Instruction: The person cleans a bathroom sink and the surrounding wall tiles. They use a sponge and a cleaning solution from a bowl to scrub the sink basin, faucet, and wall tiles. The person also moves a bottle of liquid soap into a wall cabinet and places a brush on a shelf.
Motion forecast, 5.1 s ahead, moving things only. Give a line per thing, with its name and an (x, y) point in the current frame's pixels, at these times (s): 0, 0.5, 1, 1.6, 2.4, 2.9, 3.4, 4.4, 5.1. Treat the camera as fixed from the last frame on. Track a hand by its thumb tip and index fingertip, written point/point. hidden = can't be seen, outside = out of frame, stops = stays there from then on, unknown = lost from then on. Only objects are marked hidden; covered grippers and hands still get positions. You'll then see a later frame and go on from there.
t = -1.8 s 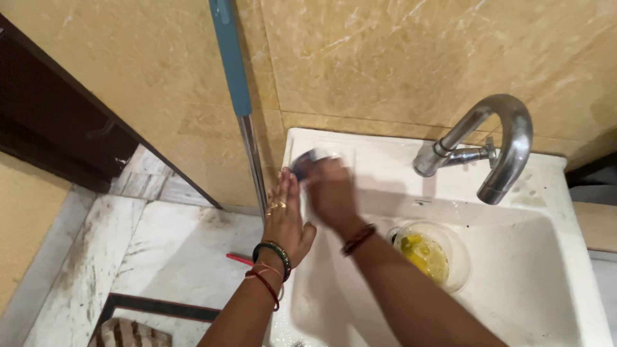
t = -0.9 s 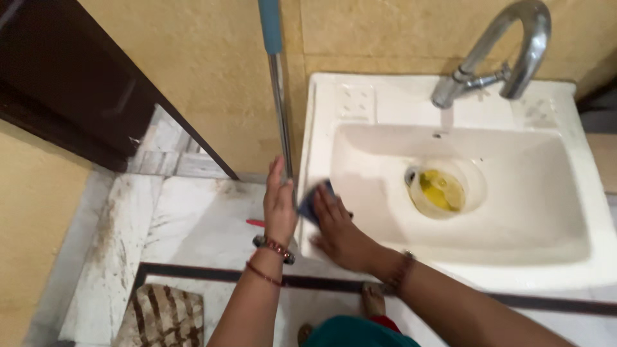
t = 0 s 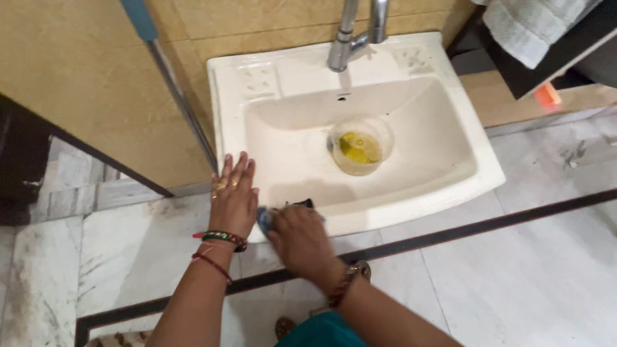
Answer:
blue scrub sponge: (275, 218) (475, 144) (432, 73) (422, 50) outside outside (341, 67) (328, 68) (415, 52)
left hand: (254, 189)/(250, 160) (375, 190)/(382, 165) (405, 140)/(411, 115) (366, 120)/(359, 99) (340, 95)/(335, 76) (341, 72)/(340, 53) (323, 97)/(325, 89) (315, 97)/(320, 86) (314, 97)/(320, 89)
right hand: (272, 234)/(274, 215) (475, 157)/(470, 134) (433, 80)/(443, 56) (422, 60)/(429, 40) outside outside (359, 76)/(347, 52) (348, 52)/(335, 40) (403, 64)/(395, 58)

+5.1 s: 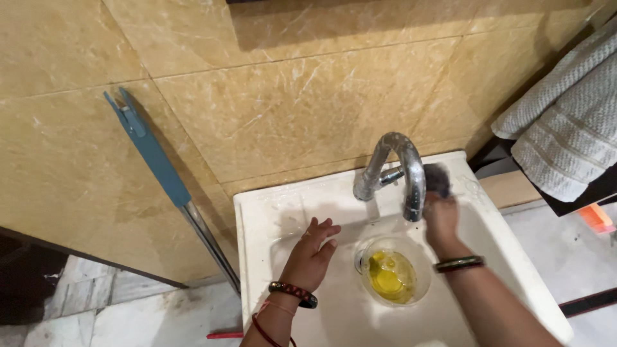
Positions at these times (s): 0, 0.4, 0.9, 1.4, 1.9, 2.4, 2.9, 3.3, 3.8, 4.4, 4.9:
blue scrub sponge: (436, 180) (379, 184) (392, 172) (408, 156) (405, 174) (392, 183) (381, 190) (455, 199) (400, 296) (416, 275) (301, 331)
clear plastic bowl of yellow cleaning solution: (394, 272) (394, 272) (394, 272) (394, 272) (394, 272) (394, 272) (394, 272) (394, 272) (396, 284) (344, 290) (302, 270)
left hand: (334, 243)/(339, 230) (322, 255)/(329, 241) (349, 233)/(354, 220) (370, 228)/(377, 217) (375, 231)/(374, 226) (371, 242)/(373, 230) (383, 230)/(378, 222) (375, 267)/(353, 250) (366, 283)/(361, 266) (313, 297)/(303, 278) (267, 285)/(263, 262)
right hand: (425, 192)/(415, 183) (388, 158)/(382, 152) (379, 181)/(380, 171) (400, 177)/(394, 158) (415, 186)/(405, 161) (373, 212)/(374, 194) (381, 202)/(384, 194) (465, 214)/(462, 189) (409, 297)/(400, 276) (415, 269)/(403, 263) outside/(300, 327)

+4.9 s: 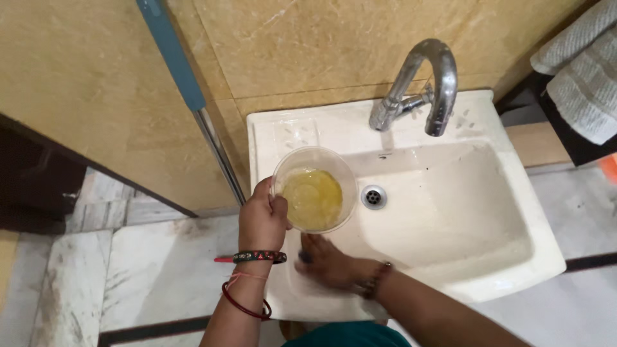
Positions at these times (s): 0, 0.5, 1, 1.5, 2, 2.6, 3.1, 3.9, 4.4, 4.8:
blue scrub sponge: (307, 253) (320, 230) (416, 239) (479, 237) (381, 244) (345, 223) (300, 213) (296, 268) (280, 205) (275, 185)
clear plastic bowl of yellow cleaning solution: (313, 191) (311, 138) (320, 116) stops
left hand: (279, 196)/(275, 178) (277, 146)/(273, 129) (292, 116)/(280, 108) (282, 168)/(267, 151) (286, 192)/(275, 156) (285, 192)/(279, 159) (289, 191)/(285, 158) (281, 189)/(279, 159) (266, 182)/(259, 154) (268, 184)/(254, 153)
right hand: (303, 268)/(306, 250) (317, 236)/(322, 214) (416, 255)/(403, 248) (461, 249)/(451, 252) (379, 258)/(375, 249) (356, 250)/(346, 233) (292, 236)/(297, 203) (307, 270)/(298, 243) (281, 217)/(286, 191) (278, 206)/(277, 181)

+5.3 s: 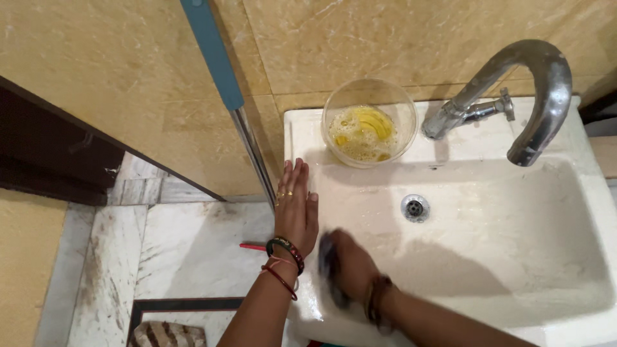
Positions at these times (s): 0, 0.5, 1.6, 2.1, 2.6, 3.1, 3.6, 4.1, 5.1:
blue scrub sponge: (329, 262) (412, 209) (344, 249) (484, 207) (475, 187) (356, 185) (407, 175) (461, 170) (399, 194)
left hand: (312, 193)/(303, 164) (314, 195)/(305, 166) (319, 195)/(316, 163) (318, 200)/(314, 166) (357, 261)/(347, 234) (388, 278)/(371, 247) (378, 270)/(368, 245) (383, 287)/(368, 238) (391, 273)/(365, 246)
right hand: (334, 259)/(331, 245) (427, 213)/(425, 206) (329, 274)/(339, 242) (442, 229)/(472, 200) (482, 209)/(465, 199) (360, 205)/(352, 197) (409, 192)/(398, 180) (485, 173)/(451, 176) (389, 224)/(383, 204)

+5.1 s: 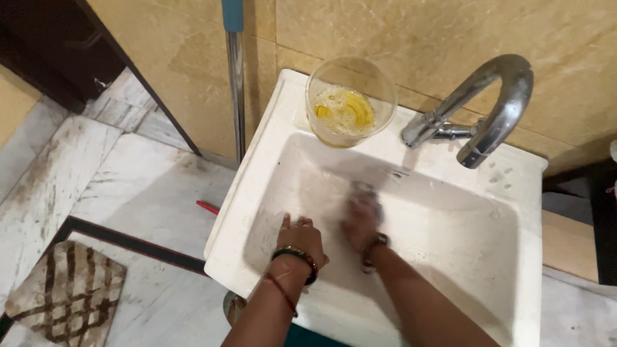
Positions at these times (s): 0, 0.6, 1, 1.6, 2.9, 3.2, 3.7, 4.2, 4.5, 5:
blue scrub sponge: (363, 197) (297, 189) (333, 270) (340, 283) (402, 300) (483, 261) (256, 285) (466, 259) (384, 206) (486, 201)
left hand: (325, 258)/(312, 227) (276, 222)/(280, 208) (260, 217)/(263, 202) (308, 234)/(313, 221) (319, 246)/(322, 224) (301, 252)/(301, 244) (259, 221)/(277, 220) (266, 205)/(280, 216) (275, 193)/(291, 203) (277, 189)/(296, 200)
right hand: (344, 220)/(346, 201) (282, 212)/(288, 179) (334, 296)/(336, 291) (336, 302)/(326, 274) (399, 322)/(388, 295) (464, 297)/(471, 271) (238, 301)/(260, 275) (438, 287)/(462, 254) (386, 192)/(426, 198) (462, 193)/(478, 192)

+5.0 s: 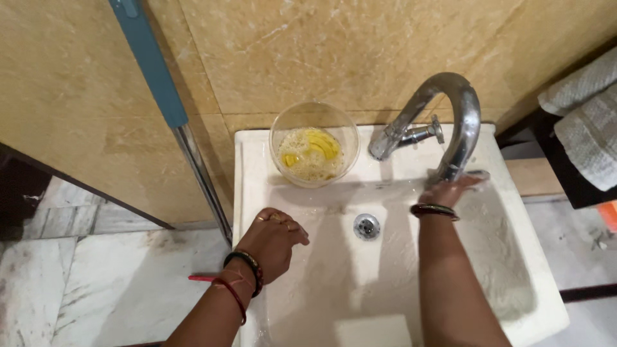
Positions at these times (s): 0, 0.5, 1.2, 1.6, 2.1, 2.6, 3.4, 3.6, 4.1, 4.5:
blue scrub sponge: (461, 178) (449, 189) (417, 191) (309, 200) (287, 212) (317, 219) (319, 266) (418, 238) (317, 316) (467, 190)
left hand: (280, 249)/(301, 250) (274, 245)/(299, 243) (280, 243)/(299, 245) (289, 256)/(284, 266) (291, 258)/(286, 267) (288, 259)/(286, 269) (286, 261)/(285, 268) (283, 257)/(283, 266) (285, 247)/(288, 254) (320, 247)/(328, 251)
right hand: (439, 178)/(451, 172) (438, 179)/(455, 184) (433, 182)/(433, 182) (302, 218)/(326, 192) (289, 236)/(284, 206) (316, 229)/(307, 217) (342, 282)/(314, 273) (426, 262)/(407, 238) (329, 344)/(308, 323) (472, 233)/(460, 197)

